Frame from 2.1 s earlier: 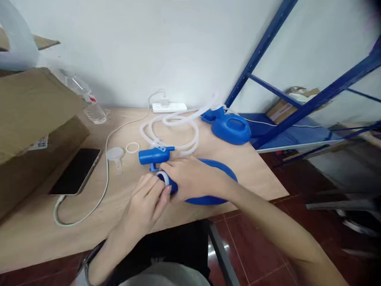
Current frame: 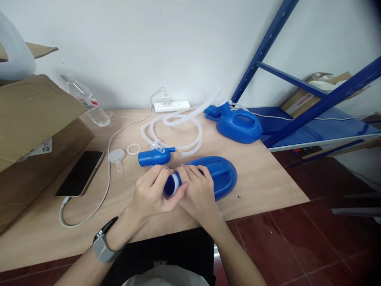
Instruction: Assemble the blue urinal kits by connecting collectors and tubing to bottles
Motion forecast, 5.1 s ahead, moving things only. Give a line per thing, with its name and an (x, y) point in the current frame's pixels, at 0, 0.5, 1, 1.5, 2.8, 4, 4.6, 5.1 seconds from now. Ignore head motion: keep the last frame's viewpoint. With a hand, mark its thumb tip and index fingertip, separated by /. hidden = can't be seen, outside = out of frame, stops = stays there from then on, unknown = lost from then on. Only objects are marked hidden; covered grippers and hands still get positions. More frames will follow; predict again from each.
blue urinal bottle: (208, 177) (210, 180) (208, 174) (215, 166) (228, 157) stops
blue collector cup with handle: (154, 157) (154, 157) (154, 157) (155, 156) (154, 160) (150, 163) (165, 159) (165, 161)
white sealing ring: (173, 184) (174, 176) (174, 183) (187, 165) (208, 150) stops
left hand: (183, 181)/(176, 176) (173, 170)/(171, 177) (165, 180)/(169, 170) (153, 168)/(152, 168) (149, 168)/(150, 155) (144, 167)/(139, 160) (139, 148)/(144, 144) (141, 152)/(141, 144)
right hand: (176, 179)/(175, 175) (176, 179)/(173, 175) (174, 183)/(174, 166) (191, 171)/(195, 158) (208, 159)/(216, 142) (181, 162)/(173, 147) (180, 166)/(173, 148) (168, 178)/(171, 152)

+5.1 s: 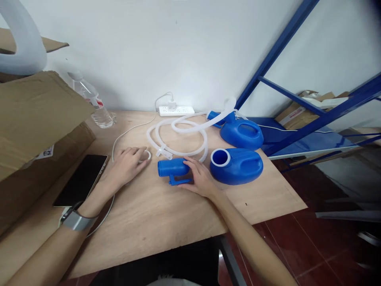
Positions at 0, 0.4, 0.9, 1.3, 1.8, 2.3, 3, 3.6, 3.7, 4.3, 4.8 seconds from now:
blue collector cup with handle: (174, 168) (178, 168) (194, 177) (204, 193) (210, 200) (215, 198) (199, 188) (165, 183) (162, 185) (155, 171) (155, 175)
white sealing ring: (145, 155) (162, 159) (185, 159) (196, 174) (199, 183) (210, 169) (198, 164) (167, 163) (164, 164) (158, 158) (161, 158)
left hand: (149, 158)/(147, 149) (163, 165)/(164, 143) (183, 164)/(187, 148) (191, 178)/(199, 163) (201, 189)/(207, 166) (215, 204)/(201, 165) (207, 191)/(192, 159) (163, 180)/(162, 163) (161, 176)/(160, 162) (163, 169)/(151, 154) (148, 163)/(141, 154)
right hand: (178, 185)/(181, 159) (190, 193)/(188, 158) (213, 179)/(193, 172) (205, 208)/(199, 178) (215, 220)/(204, 178) unknown

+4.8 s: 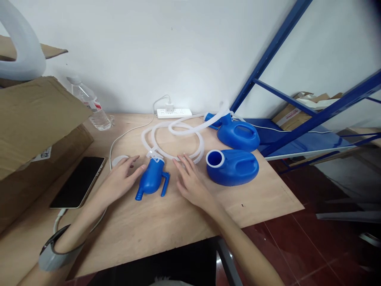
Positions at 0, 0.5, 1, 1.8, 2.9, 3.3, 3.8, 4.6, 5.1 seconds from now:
blue collector cup with handle: (152, 176) (154, 177) (168, 183) (170, 187) (175, 194) (178, 196) (164, 209) (159, 209) (155, 211)
white sealing ring: (158, 159) (156, 160) (163, 166) (159, 172) hidden hidden hidden hidden hidden
translucent lid with strap: (120, 161) (125, 162) (151, 167) (156, 173) (169, 179) (165, 188) (144, 209) (142, 216) (142, 218)
left hand: (144, 164)/(139, 156) (128, 166)/(125, 161) (157, 169)/(156, 164) (158, 177)/(165, 163) (166, 171)/(171, 161) (169, 191)/(177, 169) (162, 223)/(171, 191) (156, 210)/(161, 197) (154, 207)/(159, 197)
right hand: (177, 177)/(172, 159) (147, 191)/(160, 159) (171, 202)/(170, 164) (167, 200)/(175, 164) (162, 199)/(173, 174) (165, 200)/(173, 182) (168, 212)/(166, 175) (169, 179)/(154, 180) (155, 183)/(147, 184)

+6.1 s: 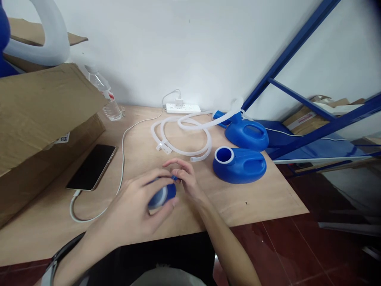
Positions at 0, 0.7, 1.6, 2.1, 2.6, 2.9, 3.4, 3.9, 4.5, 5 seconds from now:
blue collector cup with handle: (166, 195) (176, 161) (181, 164) (180, 161) (177, 163) (176, 162) (178, 160) stops
translucent lid with strap: (158, 198) (167, 158) (172, 169) (170, 166) (166, 169) (165, 169) (169, 161) (173, 154) hidden hidden
left hand: (174, 194)/(177, 185) (175, 156)/(173, 158) (183, 153)/(181, 154) (179, 151)/(176, 160) (180, 158)/(175, 163) (179, 158)/(177, 161) (180, 155)/(174, 164) (182, 155)/(178, 158) (183, 156)/(177, 161) (183, 156)/(180, 160)
right hand: (171, 171)/(163, 168) (173, 152)/(168, 146) (188, 144)/(179, 152) (189, 146)/(179, 147) (179, 152)/(178, 151) (180, 154)/(178, 153) (183, 151)/(179, 154) (184, 152)/(178, 152) (184, 153)/(189, 145) (186, 153)/(184, 150)

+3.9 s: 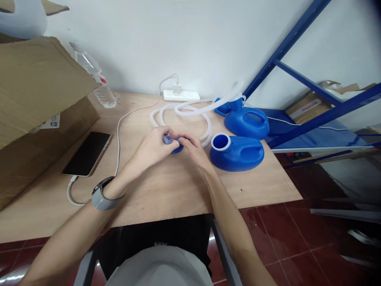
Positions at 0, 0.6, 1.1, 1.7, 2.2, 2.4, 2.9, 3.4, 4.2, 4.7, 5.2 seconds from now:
blue collector cup with handle: (174, 145) (174, 146) (174, 146) (170, 152) (165, 158) (165, 155) (152, 152) (144, 148) (139, 136) (126, 134) (126, 134)
translucent lid with strap: (167, 139) hidden hidden (161, 145) (151, 164) (153, 160) (133, 153) (125, 154) (129, 147) (120, 147) (120, 147)
white corrugated tube with cap: (180, 124) (180, 124) (180, 124) (180, 124) (180, 124) (180, 124) (180, 124) (178, 122) (180, 128) (183, 129) (198, 128)
left hand: (177, 142)/(173, 144) (178, 142)/(172, 147) (178, 143)/(175, 147) (177, 144)/(172, 147) (163, 150)/(162, 154) (162, 154)/(163, 149) (147, 158)/(147, 144) (137, 154)/(133, 140) (141, 144)/(122, 123) (188, 157)/(195, 138) (210, 152)/(210, 132)
right hand: (179, 138)/(174, 139) (179, 139)/(185, 132) (181, 140)/(180, 137) (178, 144)/(177, 144) (164, 153)/(164, 151) (161, 146)/(162, 146) (163, 131)/(162, 125) (167, 134)/(159, 117) (175, 149)/(175, 126) (187, 151)/(189, 126) (238, 153)/(241, 140)

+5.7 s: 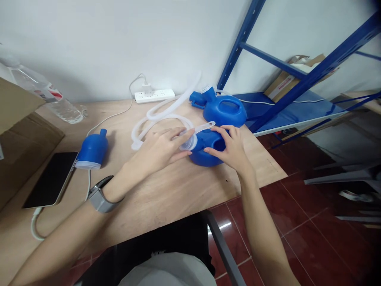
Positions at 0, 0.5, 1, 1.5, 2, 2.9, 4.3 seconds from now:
white corrugated tube with cap: (162, 129) (162, 127) (163, 129) (165, 127) (173, 124) (173, 125) (177, 122)
left hand: (190, 151)/(194, 132) (192, 152)/(196, 132) (192, 153)/(196, 133) (201, 148)/(206, 131) (201, 147)/(200, 137) (201, 145)/(199, 142) (201, 143)/(198, 143)
right hand: (204, 150)/(211, 130) (203, 145)/(209, 131) (203, 145)/(209, 131) (203, 145)/(211, 121) (204, 145)/(203, 136) (205, 145)/(201, 141) (206, 144)/(200, 142)

